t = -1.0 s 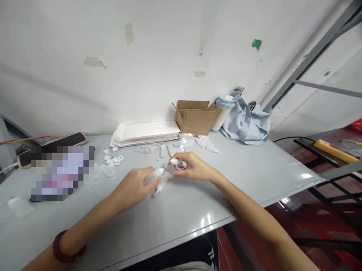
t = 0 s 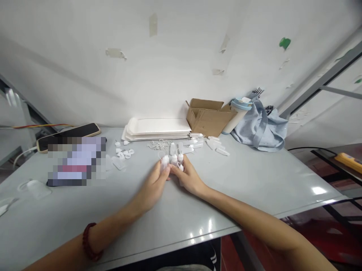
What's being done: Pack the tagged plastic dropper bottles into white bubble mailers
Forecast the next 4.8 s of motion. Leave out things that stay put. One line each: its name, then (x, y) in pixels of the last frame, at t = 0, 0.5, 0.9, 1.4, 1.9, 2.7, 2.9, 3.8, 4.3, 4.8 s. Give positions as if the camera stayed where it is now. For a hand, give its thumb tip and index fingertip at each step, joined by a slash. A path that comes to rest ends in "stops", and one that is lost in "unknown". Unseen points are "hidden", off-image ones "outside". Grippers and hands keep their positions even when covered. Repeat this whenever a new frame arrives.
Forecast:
bunch of tagged plastic dropper bottles: (173, 161) (174, 168) (175, 173) (174, 175) (179, 171) (180, 174) (180, 173) (182, 172) (178, 184) (177, 181)
left hand: (170, 164)/(172, 161) (170, 176)/(172, 161) (173, 183)/(174, 160) (176, 186)/(171, 158) (174, 176)/(172, 174) (165, 176)/(163, 189) (172, 177)/(170, 184) (164, 174)/(165, 179) (168, 176)/(168, 186) (172, 178)/(172, 179)
right hand: (172, 164)/(176, 164) (164, 188)/(172, 162) (166, 188)/(170, 161) (167, 187)/(169, 172) (171, 181)/(173, 171) (182, 172)/(176, 168) (184, 172)/(177, 167) (188, 172)/(179, 168) (178, 179)/(174, 177) (178, 175)/(176, 173)

